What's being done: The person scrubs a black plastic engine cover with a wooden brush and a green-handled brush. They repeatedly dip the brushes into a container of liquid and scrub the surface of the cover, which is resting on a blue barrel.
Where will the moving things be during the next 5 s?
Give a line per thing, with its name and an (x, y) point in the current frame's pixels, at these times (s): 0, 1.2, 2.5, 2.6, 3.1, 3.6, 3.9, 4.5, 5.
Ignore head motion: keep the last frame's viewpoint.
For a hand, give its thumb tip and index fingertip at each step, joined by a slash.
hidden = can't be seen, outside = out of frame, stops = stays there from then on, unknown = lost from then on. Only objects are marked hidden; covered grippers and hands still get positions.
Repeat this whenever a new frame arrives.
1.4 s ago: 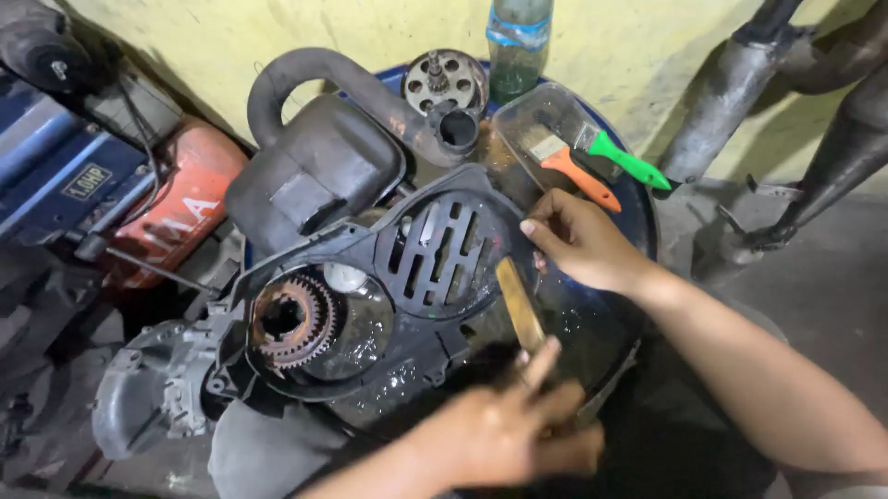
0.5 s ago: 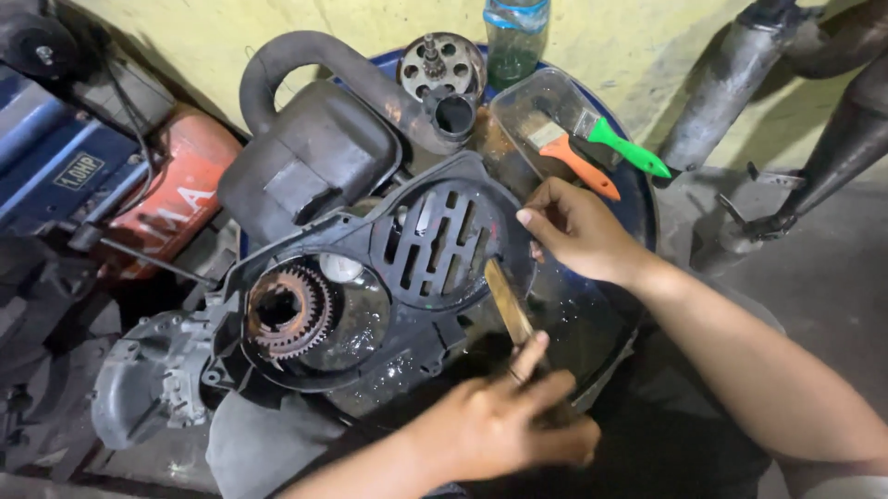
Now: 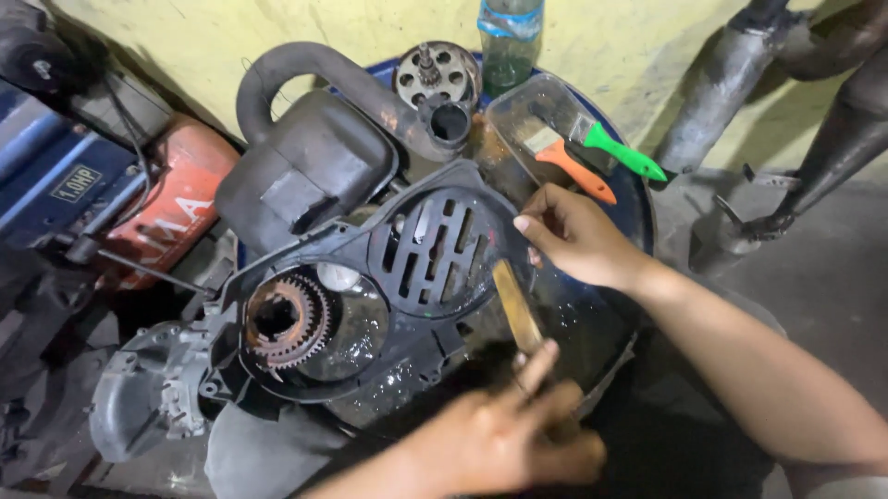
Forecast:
wooden wire brush: (534, 355) (526, 332) (545, 299) (567, 321) (548, 287) (542, 279) (507, 233) (443, 228) (422, 202)
left hand: (574, 441)/(593, 439) (562, 415)/(555, 408) (574, 353)/(595, 344) (612, 389)/(624, 379) (588, 344)/(600, 328) (582, 331)/(596, 307) (486, 252)/(517, 201) (435, 233)/(444, 212) (437, 207)/(407, 185)
right hand: (522, 226)/(530, 229) (528, 223)/(536, 225) (543, 227)/(538, 224) (542, 228)/(538, 223) (543, 227)/(535, 218) (538, 238)/(531, 220) (529, 254)/(536, 230) (528, 239)/(505, 211) (529, 236)/(506, 207)

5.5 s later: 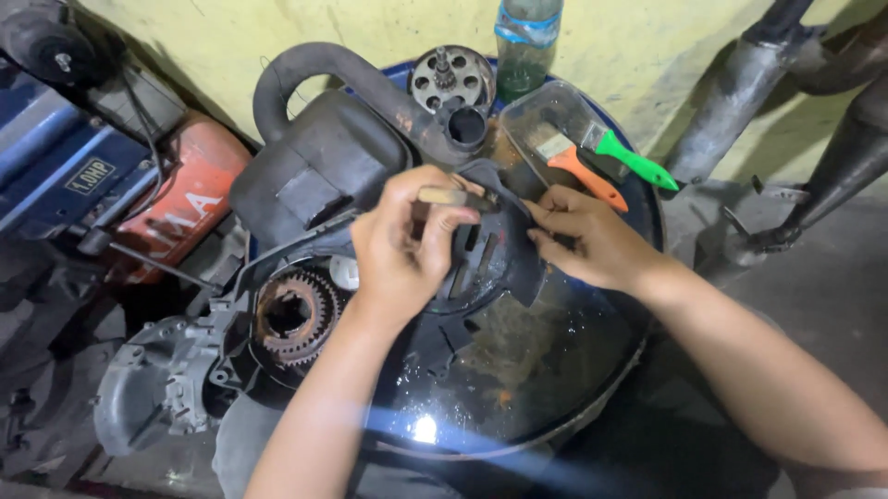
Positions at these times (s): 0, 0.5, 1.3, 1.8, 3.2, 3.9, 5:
wooden wire brush: (455, 198) (456, 196) (443, 187) (453, 187) (454, 200) (464, 206) (499, 258)
left hand: (467, 193)/(453, 190) (475, 194)/(458, 179) (444, 177)/(419, 166) (465, 185)/(436, 172) (467, 197)/(454, 189) (476, 206)/(464, 196) (506, 267)/(517, 224)

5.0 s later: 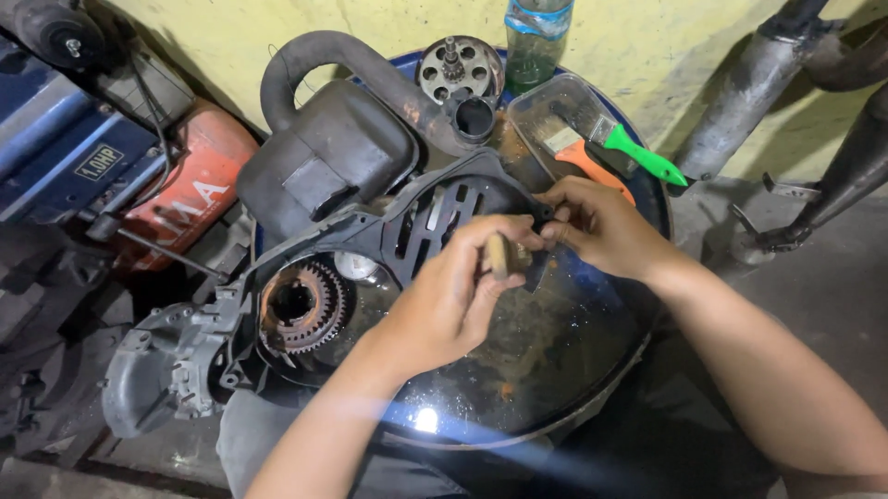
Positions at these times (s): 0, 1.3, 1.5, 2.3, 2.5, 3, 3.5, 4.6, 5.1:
wooden wire brush: (504, 255) (552, 348) (566, 356) (528, 347) (469, 328) (490, 319) (479, 344) (409, 313) (419, 324)
left hand: (511, 264)/(522, 221) (590, 415)/(601, 398) (603, 438)/(623, 422) (523, 409)/(557, 385) (467, 348)/(481, 324) (482, 365)/(498, 346) (485, 388)/(498, 358) (375, 360)/(398, 310) (389, 362)/(403, 323)

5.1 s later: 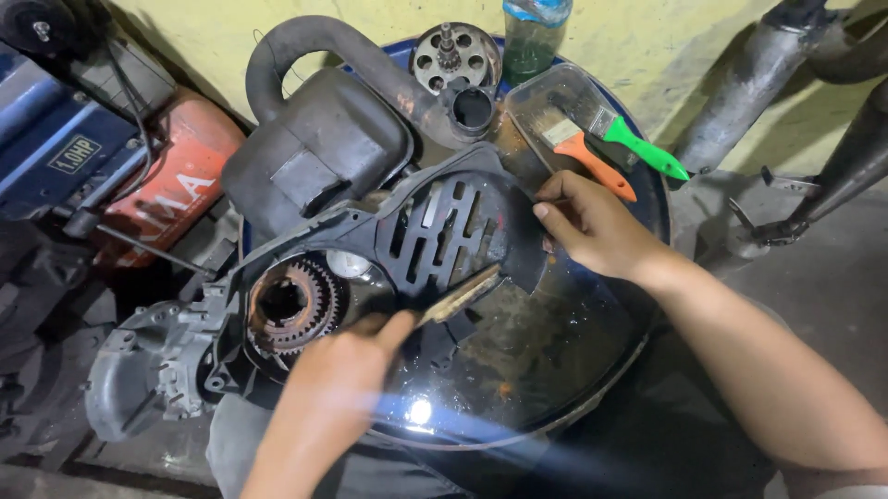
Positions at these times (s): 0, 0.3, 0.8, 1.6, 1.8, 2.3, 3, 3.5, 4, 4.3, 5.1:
wooden wire brush: (418, 322) (412, 327) (417, 315) (436, 300) (450, 291) (516, 336) (529, 325) (531, 325) (539, 325) (549, 344) (567, 362)
left hand: (386, 361)/(401, 320) (418, 353)/(400, 338) (408, 341)/(408, 329) (424, 322)/(431, 299) (445, 308)/(437, 278) (532, 415)/(525, 345) (576, 425)/(551, 369) (532, 401)/(549, 367) (557, 383)/(576, 364) (565, 390)/(585, 366) (596, 423)/(608, 402)

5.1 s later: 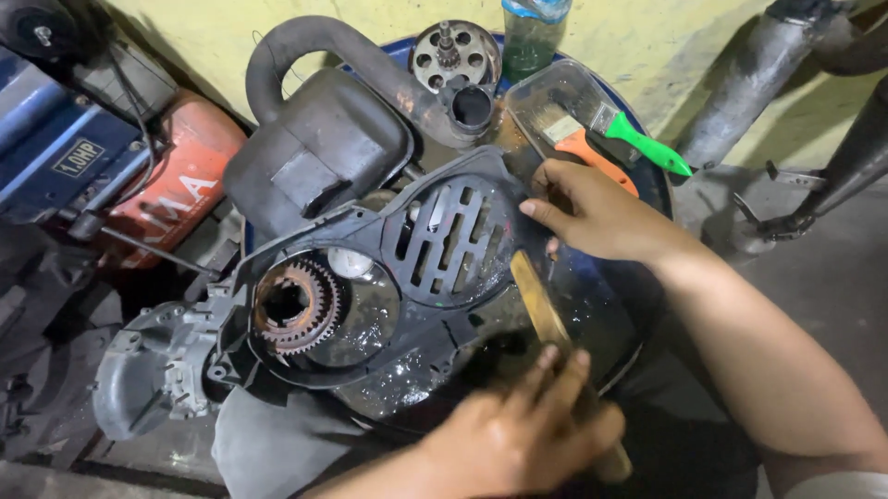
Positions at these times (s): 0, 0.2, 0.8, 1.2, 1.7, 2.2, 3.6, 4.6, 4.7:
wooden wire brush: (566, 362) (574, 372) (567, 364) (563, 354) (545, 332) (552, 345) (563, 369) (555, 348) (565, 358)
plastic bottle with blue label: (533, 25) (533, 25) (533, 25) (533, 25) (533, 25) (534, 10) (660, 264) (675, 274) (675, 232)
left hand: (596, 423)/(607, 401) (593, 434)/(621, 420) (590, 432)/(611, 412) (587, 392)/(593, 379) (565, 378)/(577, 365) (563, 396)/(590, 384) (573, 425)/(604, 415) (566, 399)/(595, 385) (572, 403)/(603, 398)
right hand: (531, 208)/(546, 206) (531, 210)/(544, 209) (531, 208)/(544, 207) (534, 208)/(546, 206) (535, 210)/(544, 204) (525, 38)/outside (748, 273)/(674, 205) (730, 312)/(691, 225) (711, 280)/(702, 183)

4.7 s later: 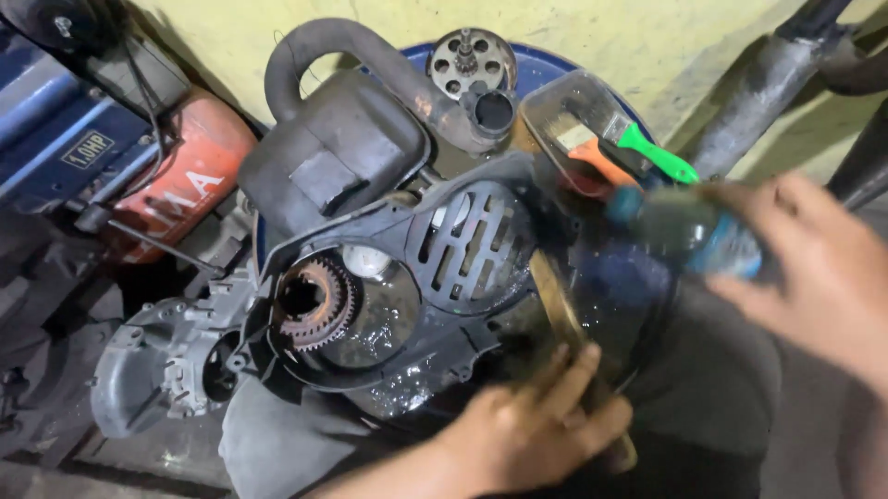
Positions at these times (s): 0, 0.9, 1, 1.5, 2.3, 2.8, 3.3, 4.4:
wooden wire brush: (580, 356) (577, 354) (569, 343) (563, 342) (568, 352) (590, 360) (582, 370) (591, 364)
plastic bottle with blue label: (694, 233) (559, 17) (558, 21) (553, 25) (559, 30) stops
left hand: (586, 401)/(619, 396) (583, 433)/(617, 408) (580, 391)/(605, 377) (576, 388)/(602, 372) (585, 405)/(600, 387) (614, 425)/(636, 406) (593, 458)/(617, 428) (619, 429)/(642, 415)
right hand: (724, 282)/(719, 187) (561, 17)/outside (559, 19)/outside (556, 32)/outside (577, 223)/(571, 222) (575, 227)/(568, 219) (578, 226)/(572, 220) (580, 224)/(579, 218)

